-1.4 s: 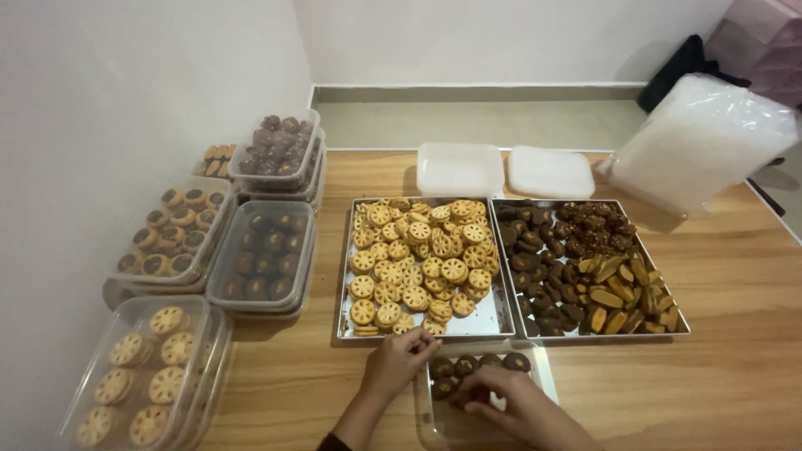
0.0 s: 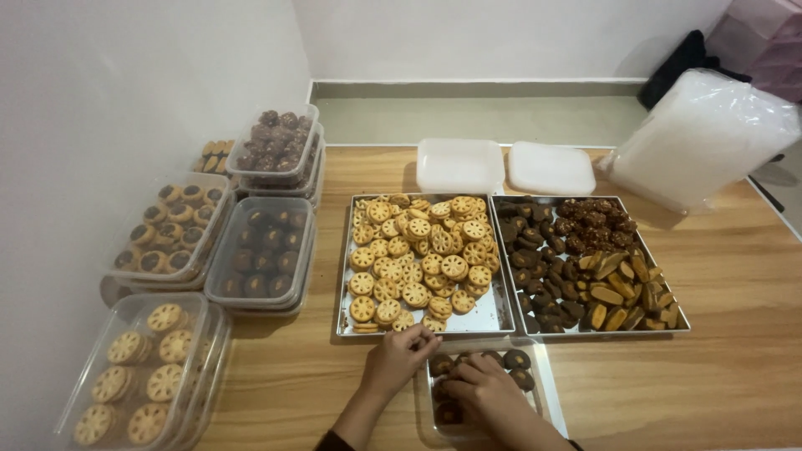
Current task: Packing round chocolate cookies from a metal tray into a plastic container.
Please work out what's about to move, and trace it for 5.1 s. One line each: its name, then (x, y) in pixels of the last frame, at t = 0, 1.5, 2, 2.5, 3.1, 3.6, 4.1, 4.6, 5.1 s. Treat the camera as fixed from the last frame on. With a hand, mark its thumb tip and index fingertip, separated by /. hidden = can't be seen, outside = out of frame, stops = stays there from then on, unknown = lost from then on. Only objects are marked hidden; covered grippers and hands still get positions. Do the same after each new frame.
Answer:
right hand: (450, 397)/(442, 383) (504, 394)/(489, 376) (503, 401)/(490, 386) (538, 397)/(515, 375) (541, 395)/(523, 373) (530, 397)/(518, 381) (523, 394)/(507, 376) (506, 382)/(492, 357) (529, 373)/(517, 357)

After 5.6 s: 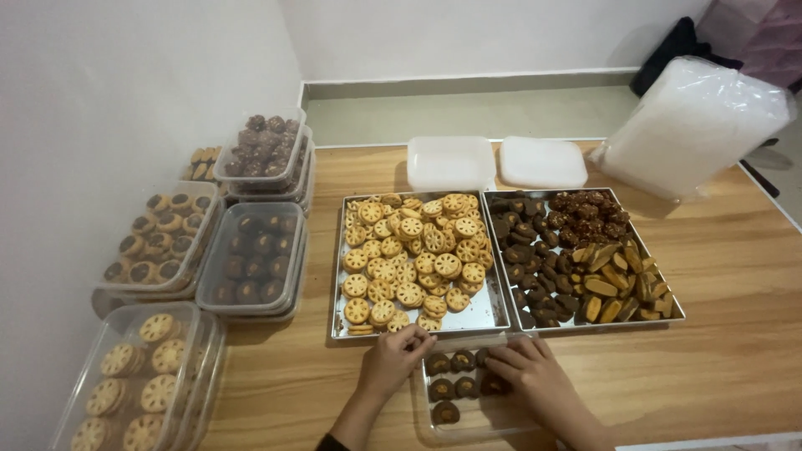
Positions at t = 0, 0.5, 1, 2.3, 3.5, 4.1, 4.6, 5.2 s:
right hand: (501, 380)/(485, 356) (506, 385)/(487, 362) (477, 402)/(461, 385) (465, 425)/(445, 414) (464, 403)/(441, 390) (483, 405)/(460, 388) (496, 402)/(472, 379) (509, 398)/(486, 381)

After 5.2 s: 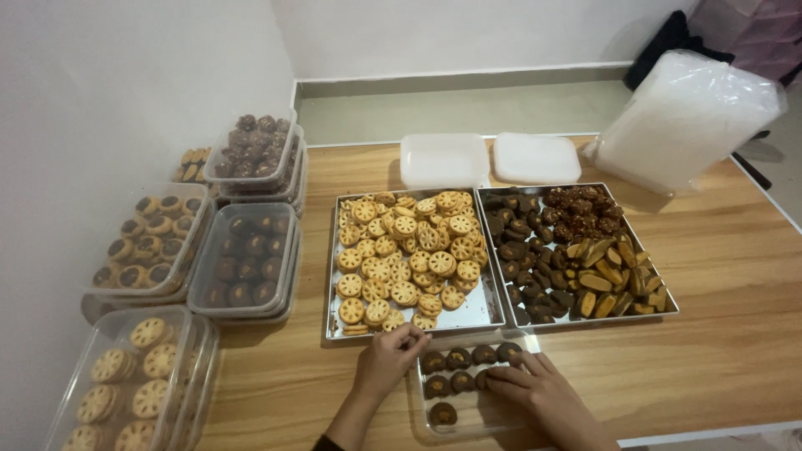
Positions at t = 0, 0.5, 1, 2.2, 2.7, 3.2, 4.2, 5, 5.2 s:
round chocolate cookie with nut topping: hidden hidden hidden hidden hidden hidden (494, 361) (468, 409) (474, 407)
right hand: (505, 395)/(482, 378) (530, 385)/(510, 379) (529, 387)/(510, 380) (503, 402)/(483, 387) (479, 400)/(457, 381) (527, 310)/(519, 287) (501, 366)/(478, 340) (472, 409)/(468, 397) (483, 416)/(476, 398)

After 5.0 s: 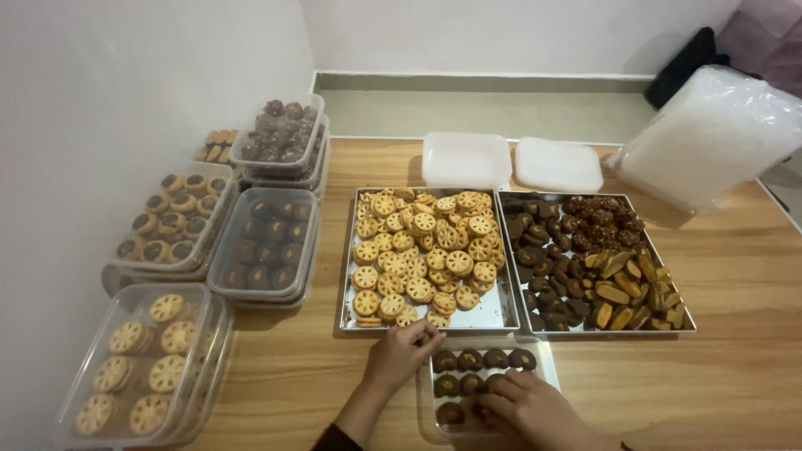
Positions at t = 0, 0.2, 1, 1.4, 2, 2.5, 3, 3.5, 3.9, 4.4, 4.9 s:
round chocolate cookie with nut topping: hidden hidden hidden hidden hidden hidden hidden hidden (532, 236) (539, 235) (516, 386)
right hand: (482, 411)/(478, 398) (489, 419)/(484, 400) (478, 427)/(470, 417) (478, 427)/(471, 416) (474, 422)/(464, 399) (469, 417)/(464, 402) (546, 347)/(537, 332) (548, 263)/(544, 250) (526, 243)/(530, 233) (536, 241)/(538, 238) (516, 395)/(515, 394)

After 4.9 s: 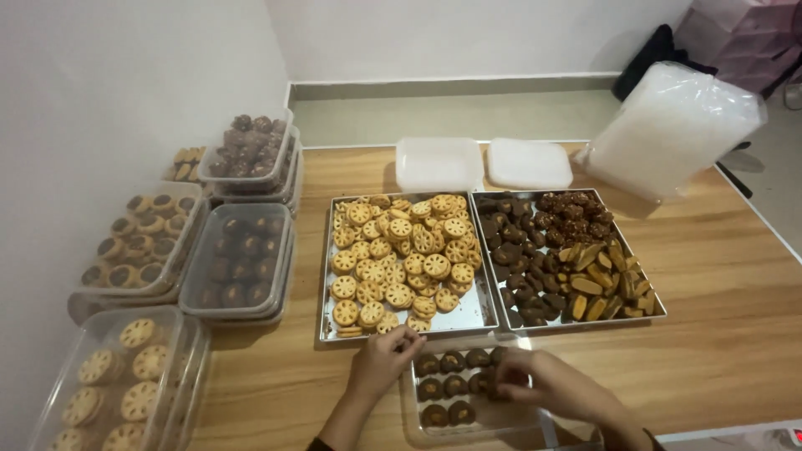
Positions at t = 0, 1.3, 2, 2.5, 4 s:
round chocolate cookie with nut topping: (499, 382) (485, 410) stops
right hand: (499, 391)/(499, 390) (493, 421)/(480, 400) (489, 415)/(487, 400) (486, 414)/(486, 401) (502, 267)/(499, 249)

